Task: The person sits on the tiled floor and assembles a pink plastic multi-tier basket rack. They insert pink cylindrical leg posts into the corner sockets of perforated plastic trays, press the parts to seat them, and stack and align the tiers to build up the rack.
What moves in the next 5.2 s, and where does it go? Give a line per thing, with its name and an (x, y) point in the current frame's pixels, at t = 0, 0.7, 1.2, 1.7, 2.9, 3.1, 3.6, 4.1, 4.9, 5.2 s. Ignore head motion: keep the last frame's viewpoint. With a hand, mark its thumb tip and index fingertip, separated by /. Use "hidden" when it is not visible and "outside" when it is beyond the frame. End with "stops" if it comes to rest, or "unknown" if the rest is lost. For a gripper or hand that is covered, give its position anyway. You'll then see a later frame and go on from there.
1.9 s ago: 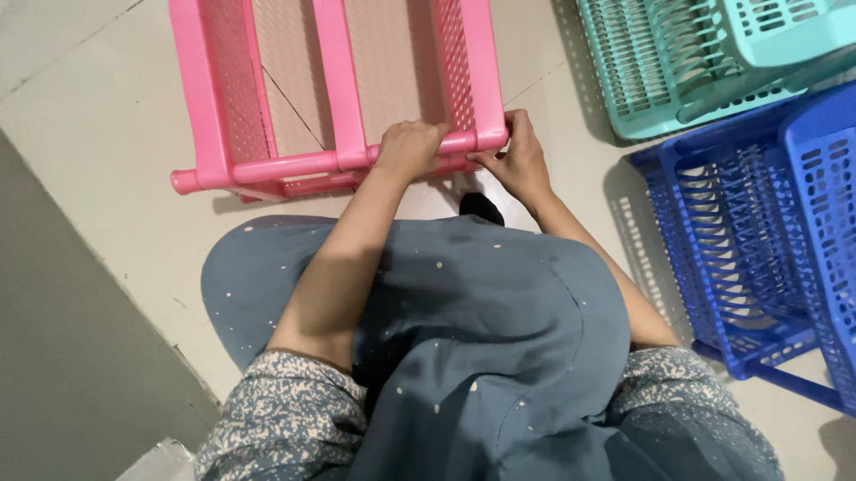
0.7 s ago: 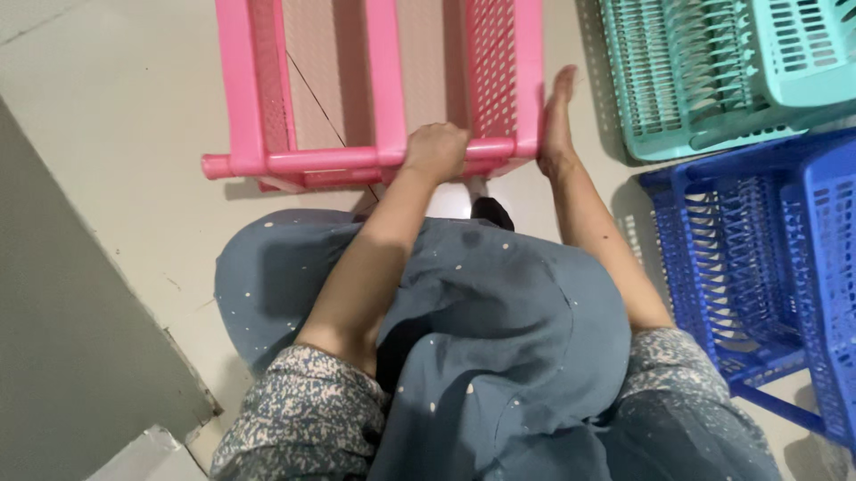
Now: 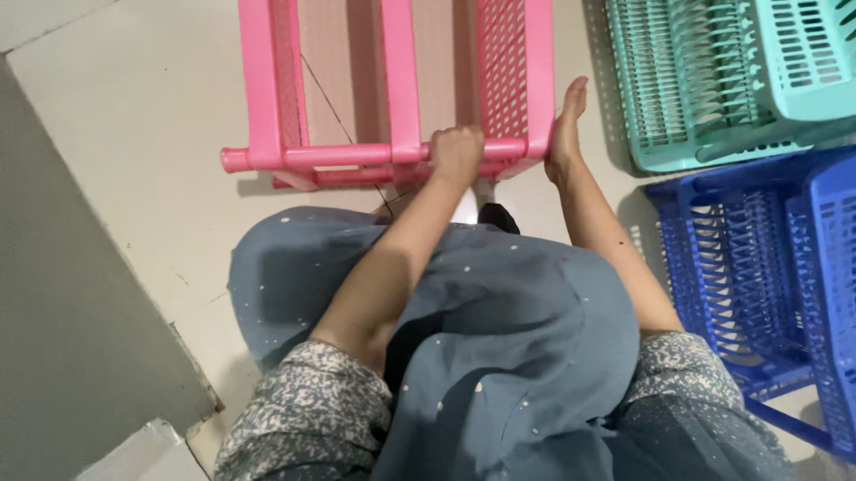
pink plastic three-tier rack: (400, 80) (409, 81) (406, 71) (418, 73) (414, 56) (417, 55) (417, 58) (415, 75) (417, 82) (429, 81)
left hand: (470, 141)/(468, 139) (476, 146)/(477, 141) (511, 152)/(494, 117) (414, 91)/(403, 126) (418, 93)/(410, 132) (419, 95)/(412, 130) (417, 91)/(409, 129) (415, 92)/(407, 128) (415, 89)/(406, 126) (425, 80)/(416, 118)
right hand: (585, 87)/(583, 87) (685, 107)/(665, 104) (537, 85)/(597, 57) (557, 96)/(599, 68) (604, 81)/(606, 81) (636, 79)/(636, 70) (598, 82)/(595, 84) (538, 170)/(533, 153) (517, 168)/(525, 159) (539, 165)/(547, 155)

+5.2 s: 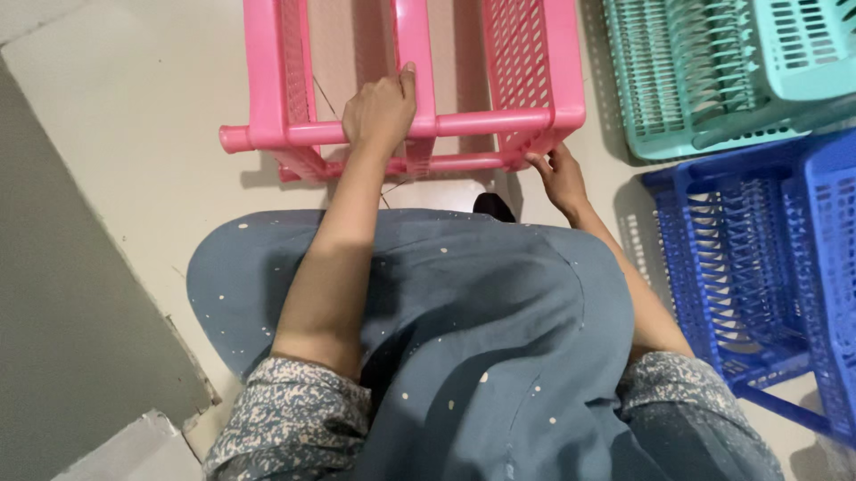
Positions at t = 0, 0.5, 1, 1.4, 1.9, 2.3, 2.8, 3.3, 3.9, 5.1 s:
pink plastic three-tier rack: (415, 69) (429, 43) (443, 22) outside outside outside (417, 1) outside (404, 4) (419, 14)
left hand: (408, 68)/(401, 107) (418, 13)/(405, 60) outside (498, 108)/(498, 41) (512, 112)/(532, 52) (503, 93)/(501, 89) (503, 111)/(504, 109) (499, 107)/(497, 103) (501, 112)/(501, 112) (503, 114)/(505, 113)
right hand: (528, 156)/(536, 146) (587, 129)/(596, 112) (601, 97)/(604, 89) (636, 51)/(633, 56) (702, 21)/(685, 29) (641, 40)/(625, 43) (673, 49)/(613, 17) (695, 55)/(658, 28) (702, 63)/(688, 34) (695, 65)/(653, 32)

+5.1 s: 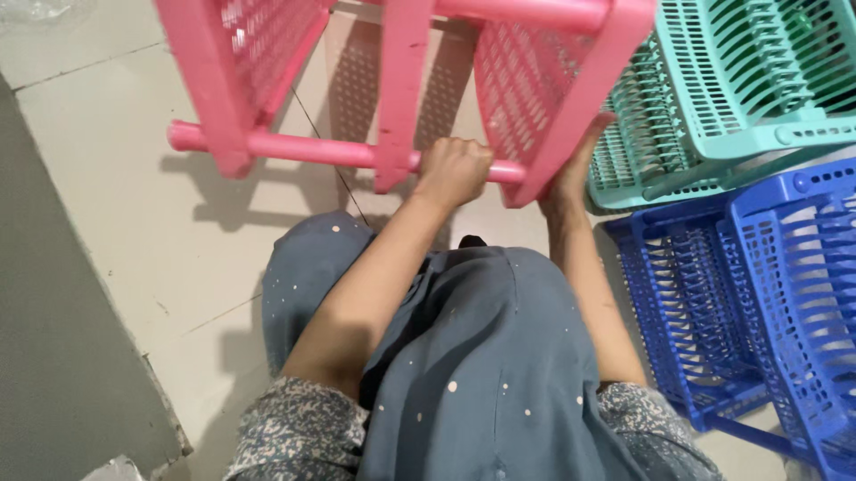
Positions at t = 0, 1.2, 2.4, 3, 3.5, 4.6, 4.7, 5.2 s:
pink plastic three-tier rack: (403, 77) (374, 8) (243, 36) (296, 58) (418, 80) (433, 20) (423, 24) (400, 41)
left hand: (474, 163)/(477, 162) (481, 100)/(496, 69) (297, 112)/(271, 110) (101, 139)/(69, 139) (231, 183)/(220, 172) (327, 185)/(315, 158) (332, 182)/(312, 158) (328, 186)/(314, 172)
right hand: (633, 129)/(600, 102) (486, 182)/(595, 88) (452, 148)/(439, 172) (483, 105)/(480, 112) (516, 106)/(522, 103) (355, 29)/outside (258, 86)/outside (221, 139)/(217, 34)

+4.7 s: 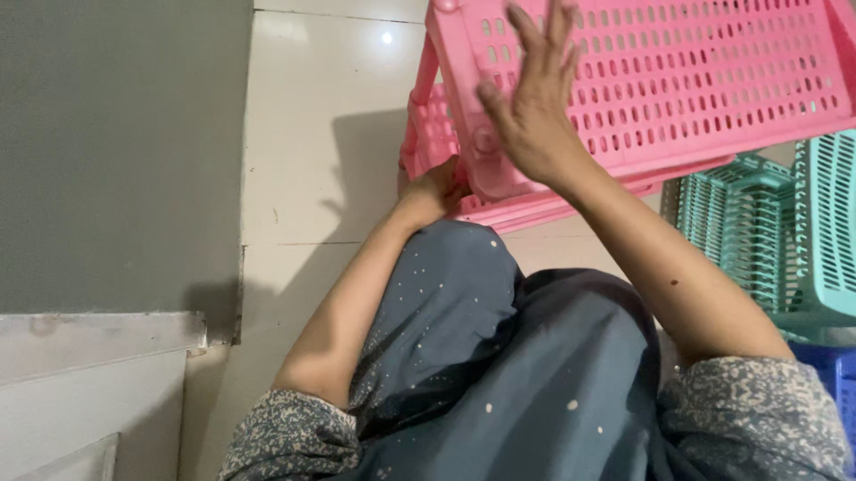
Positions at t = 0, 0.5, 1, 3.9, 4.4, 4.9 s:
pink plastic three-tier rack: (635, 94) (609, 99) (598, 101) (639, 130) (659, 123) (636, 127)
left hand: (468, 187)/(459, 161) (469, 190)/(460, 173) (471, 198)/(469, 163) (486, 136)/(477, 110) (486, 138)/(475, 115) (479, 119)/(466, 96)
right hand: (489, 89)/(523, 24) (426, 117)/(466, 37) (412, 128)/(449, 41) (462, 50)/outside outside (426, 51)/outside

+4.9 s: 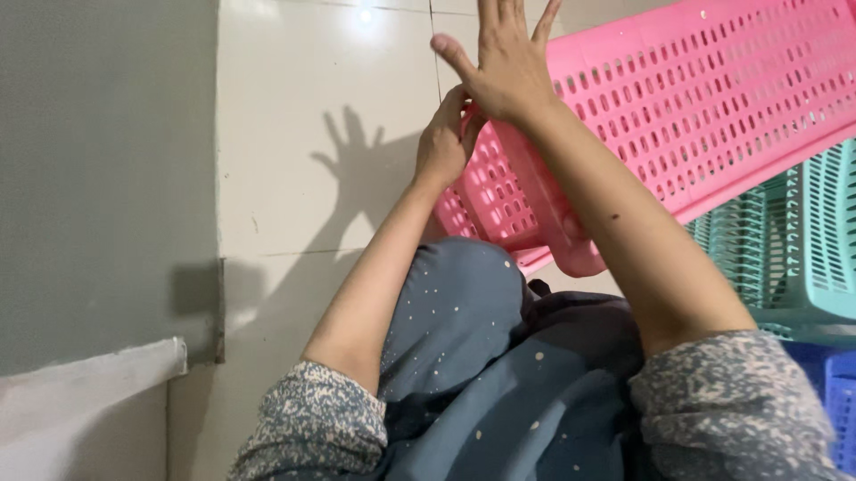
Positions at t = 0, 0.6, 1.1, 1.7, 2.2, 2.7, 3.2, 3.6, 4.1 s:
pink plastic three-tier rack: (655, 127) (664, 139) (664, 139) (666, 127) (657, 119) (623, 108) (628, 89) (668, 104) (701, 61)
left hand: (485, 110)/(472, 84) (477, 108)/(466, 78) (477, 104)/(470, 76) (465, 103)/(464, 74) (476, 113)/(471, 87) (464, 138)/(467, 100) (507, 192)/(518, 154) (638, 154)/(650, 114) (619, 102)/(625, 82)
right hand: (434, 37)/outside (466, 106)/(519, 17) (477, 165)/(527, 77) (479, 179)/(509, 80) (503, 178)/(499, 86) (528, 187)/(524, 97) (611, 208)/(631, 134) (749, 191)/(788, 135) (644, 149)/(690, 71)

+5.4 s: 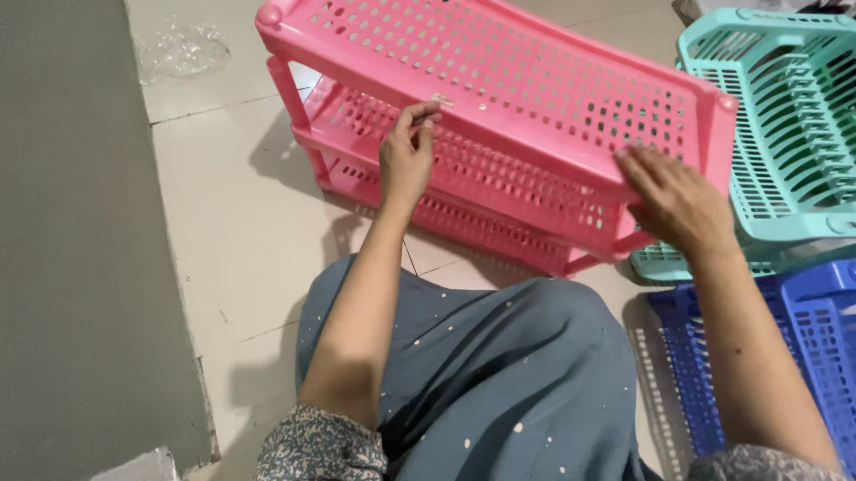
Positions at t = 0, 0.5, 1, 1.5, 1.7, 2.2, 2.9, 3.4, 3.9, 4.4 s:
pink plastic three-tier rack: (502, 127) (501, 121) (514, 120) (538, 130) (534, 127) (530, 125) (530, 129) (539, 125) (551, 146) (565, 145)
left hand: (428, 123)/(433, 105) (412, 118)/(414, 102) (355, 125)/(350, 107) (323, 162)/(312, 150) (339, 164)/(308, 141) (354, 166)/(319, 131) (353, 164)/(329, 139) (349, 161)/(328, 142) (358, 49)/outside (357, 84)/(325, 68)
right hand: (637, 198)/(623, 153) (564, 166)/(586, 99) (453, 116)/(409, 81) (497, 171)/(459, 140) (481, 171)/(457, 123) (400, 152)/(341, 121) (403, 162)/(345, 142) (402, 164)/(342, 150) (403, 180)/(379, 138) (400, 186)/(380, 134)

